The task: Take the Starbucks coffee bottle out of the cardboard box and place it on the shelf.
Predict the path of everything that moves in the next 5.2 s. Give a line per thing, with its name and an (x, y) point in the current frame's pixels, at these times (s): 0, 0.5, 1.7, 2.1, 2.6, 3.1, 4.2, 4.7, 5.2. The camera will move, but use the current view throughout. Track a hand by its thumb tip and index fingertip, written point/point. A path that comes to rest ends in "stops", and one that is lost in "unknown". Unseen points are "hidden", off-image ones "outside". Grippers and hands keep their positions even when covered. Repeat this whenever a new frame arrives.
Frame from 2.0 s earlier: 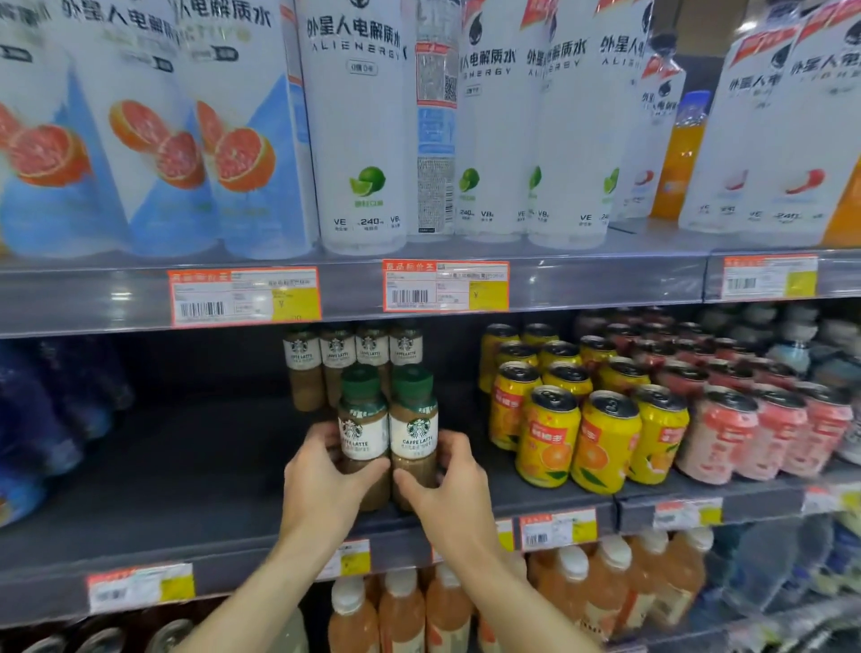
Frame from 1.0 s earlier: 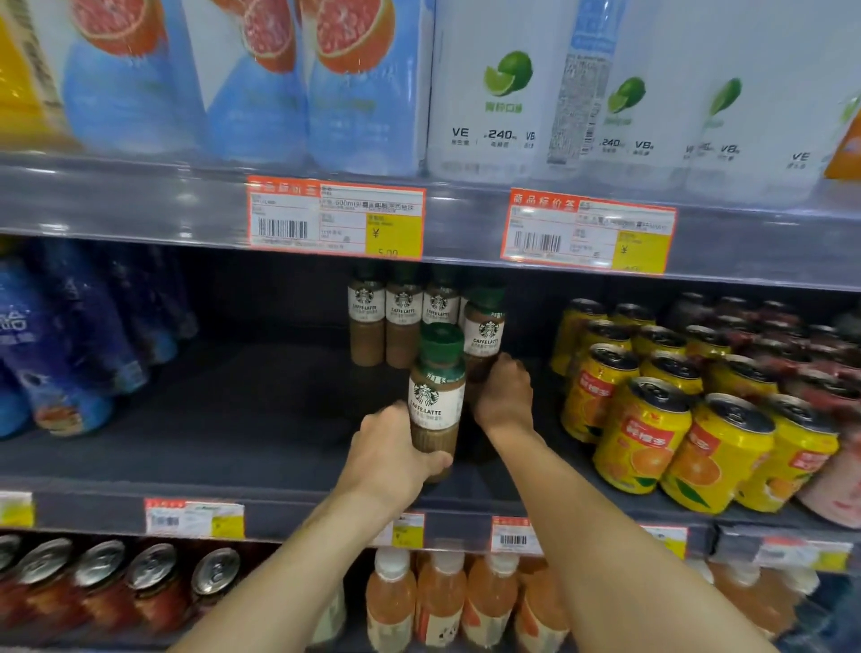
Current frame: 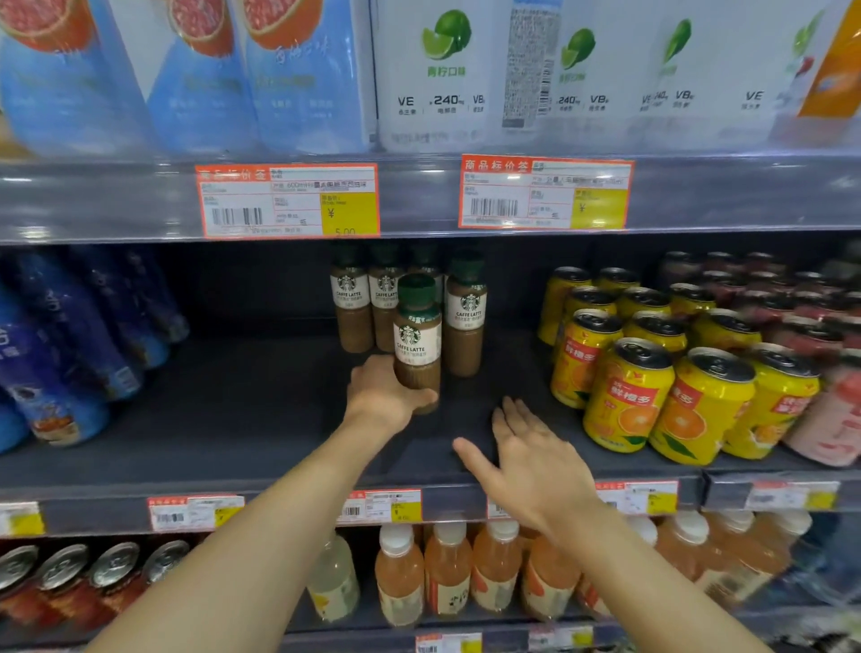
white-label Starbucks latte bottle: (417, 341) (427, 318) stops
left hand: (437, 393)/(415, 372) (448, 367)/(426, 348) (452, 444)/(411, 404) outside/(396, 636) outside outside outside outside outside
right hand: (460, 436)/(493, 397) (465, 438)/(494, 394) (463, 437)/(506, 403) outside/(493, 587) outside outside outside outside outside

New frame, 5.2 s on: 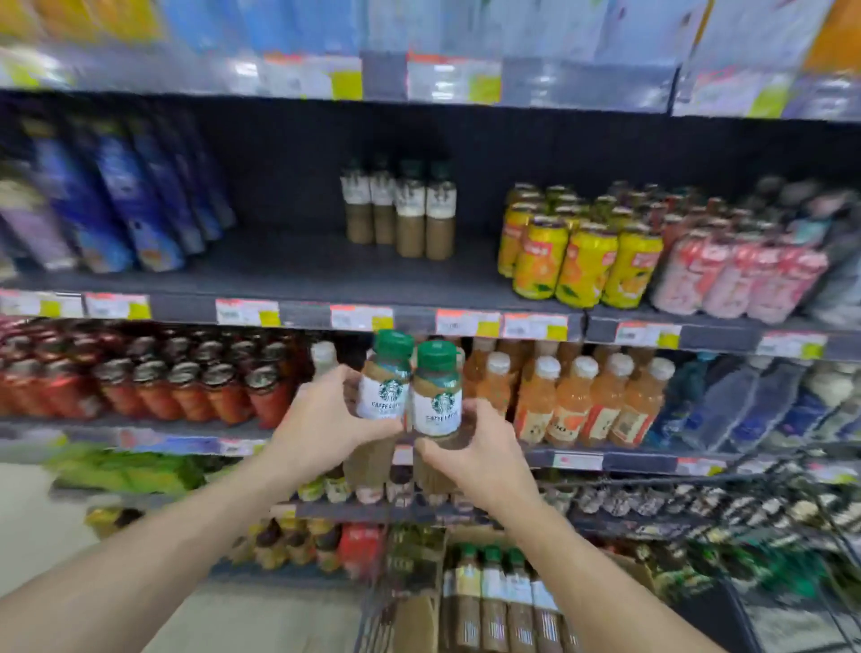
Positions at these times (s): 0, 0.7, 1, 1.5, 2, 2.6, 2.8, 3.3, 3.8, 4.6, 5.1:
white-label Starbucks latte bottle: (381, 407) (321, 207) (321, 218) (320, 228) (318, 229) (318, 225) (320, 223) (341, 208) (354, 203) (347, 207) (347, 207)
white-label Starbucks latte bottle: (436, 415) (366, 206) (363, 223) (361, 228) (366, 211) (381, 205) stops
left hand: (406, 429)/(375, 395) (337, 216)/(324, 195) (335, 230)/(326, 207) (339, 247)/(319, 224) (325, 251)/(309, 228) (320, 247)/(309, 225) (322, 246)/(311, 221) (344, 228)/(335, 209) (355, 229)/(344, 215) (344, 220)/(322, 223) (411, 355)/(414, 311)
right hand: (418, 443)/(445, 414) (348, 222)/(375, 206) (348, 236)/(370, 225) (346, 252)/(373, 235) (357, 247)/(374, 240) (368, 234)/(385, 232) (365, 234)/(385, 246) (320, 259)/(375, 248) (315, 267)/(374, 250) (326, 267)/(377, 255) (392, 371)/(412, 333)

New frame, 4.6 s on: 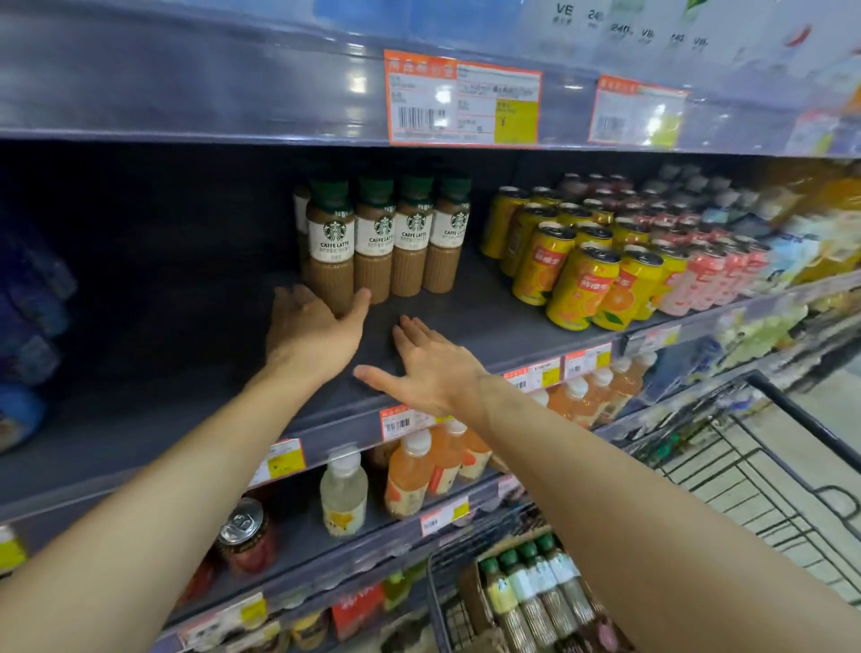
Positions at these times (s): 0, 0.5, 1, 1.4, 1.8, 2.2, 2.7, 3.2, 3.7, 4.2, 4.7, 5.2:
yellow-label Starbucks latte bottle: hidden (500, 595) (500, 595) (500, 595) (500, 595) (506, 603) (510, 614) (510, 622) (524, 587) (553, 496) (523, 307) (412, 304)
white-label Starbucks latte bottle: hidden (523, 590) (523, 590) (523, 590) (523, 590) (525, 594) (534, 619) (536, 632) (547, 610) (579, 488) (567, 298) (463, 292)
left hand: (365, 289)/(300, 287) (531, 458)/(501, 397) (602, 557)/(564, 534) (576, 585)/(536, 567) (512, 585)/(485, 568) (514, 590)/(486, 584) (520, 583)/(485, 580) (520, 592)/(494, 583) (543, 578)/(517, 558) (584, 512)/(546, 457) (549, 300)/(530, 229) (432, 292)/(415, 243)
right hand: (362, 365)/(398, 321) (506, 481)/(497, 420) (626, 565)/(612, 533) (584, 572)/(585, 550) (528, 577)/(527, 555) (522, 590)/(522, 564) (536, 610)/(527, 574) (530, 622)/(536, 591) (539, 611)/(546, 594) (560, 504)/(579, 464) (534, 313)/(567, 259) (440, 304)/(466, 258)

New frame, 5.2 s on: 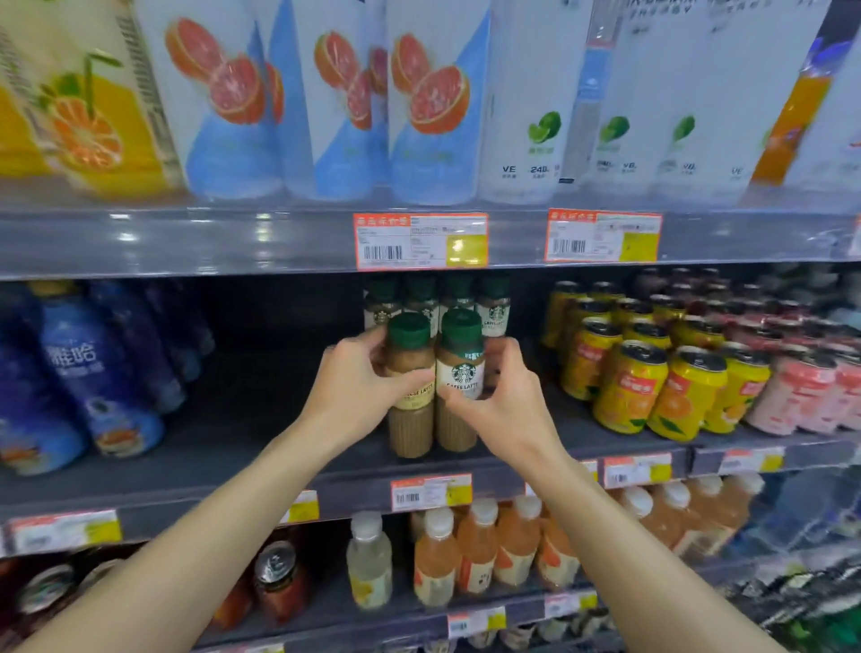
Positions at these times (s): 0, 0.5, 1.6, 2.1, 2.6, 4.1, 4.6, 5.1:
yellow-label Starbucks latte bottle: (410, 385) (414, 387) (426, 386) (432, 382) (461, 352) hidden hidden hidden
white-label Starbucks latte bottle: (459, 380) (459, 384) (498, 339) stops
left hand: (430, 377)/(423, 334) (436, 417)/(404, 384) (438, 432)/(417, 398) (444, 429)/(422, 396) (476, 390)/(450, 369) outside/(529, 581) outside outside
right hand: (440, 388)/(473, 349) (435, 426)/(471, 400) (478, 383)/(509, 366) (472, 402)/(520, 380) (464, 458)/(510, 401) outside/(566, 597) outside outside

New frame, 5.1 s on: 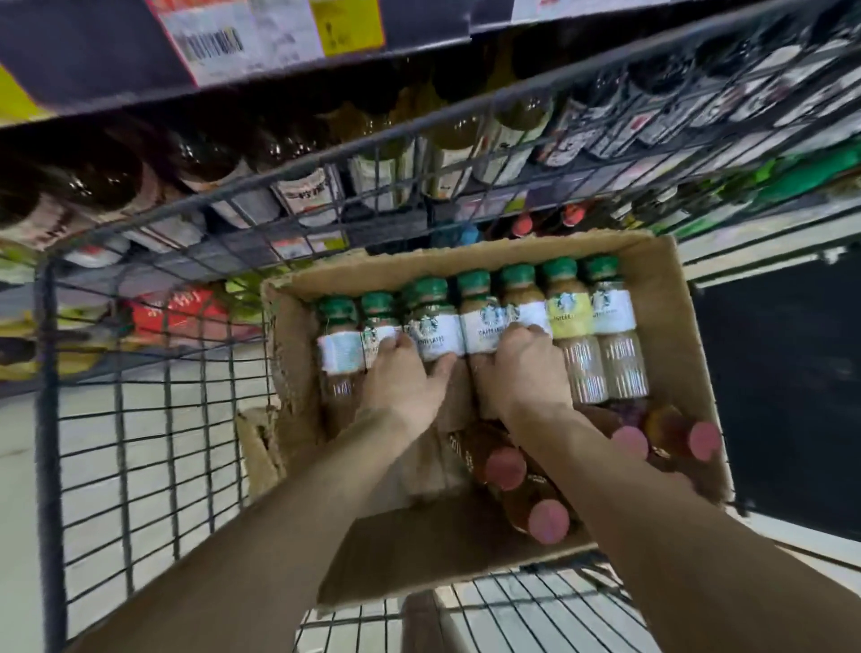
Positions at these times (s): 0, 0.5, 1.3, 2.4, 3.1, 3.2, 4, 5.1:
white-label Starbucks latte bottle: (439, 347) (431, 352) (187, 336) hidden hidden hidden hidden hidden
white-label Starbucks latte bottle: (484, 337) (475, 341) (369, 335) hidden hidden hidden hidden hidden
left hand: (449, 350)/(409, 349) (460, 356)/(419, 351) (337, 363)/(263, 299) unknown
right hand: (485, 350)/(507, 344) (483, 350)/(511, 316) (351, 396)/(417, 319) unknown

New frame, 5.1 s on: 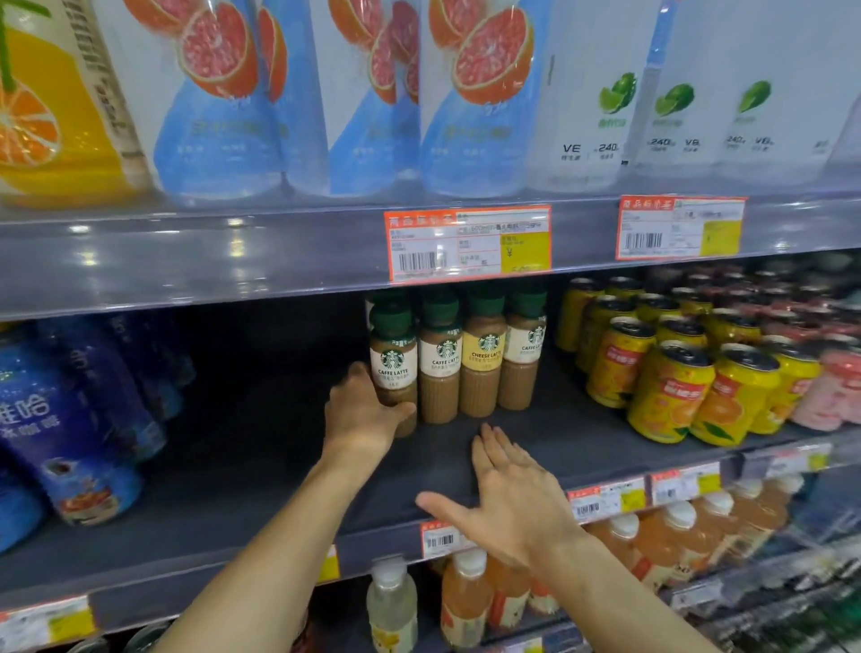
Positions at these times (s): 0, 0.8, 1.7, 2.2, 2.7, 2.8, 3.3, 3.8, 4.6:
white-label Starbucks latte bottle: (393, 368) (390, 343) stops
white-label Starbucks latte bottle: hidden hidden outside outside outside outside outside (676, 569) (414, 423)
yellow-label Starbucks latte bottle: outside outside outside outside outside outside outside (772, 571) (484, 415)
left hand: (415, 405)/(380, 379) (417, 425)/(357, 403) outside outside outside outside outside (739, 621)/(681, 554) (445, 457)/(423, 415)
right hand: (425, 490)/(475, 416) (424, 488)/(476, 422) outside outside outside outside outside (715, 609)/(769, 579) (457, 467)/(503, 431)

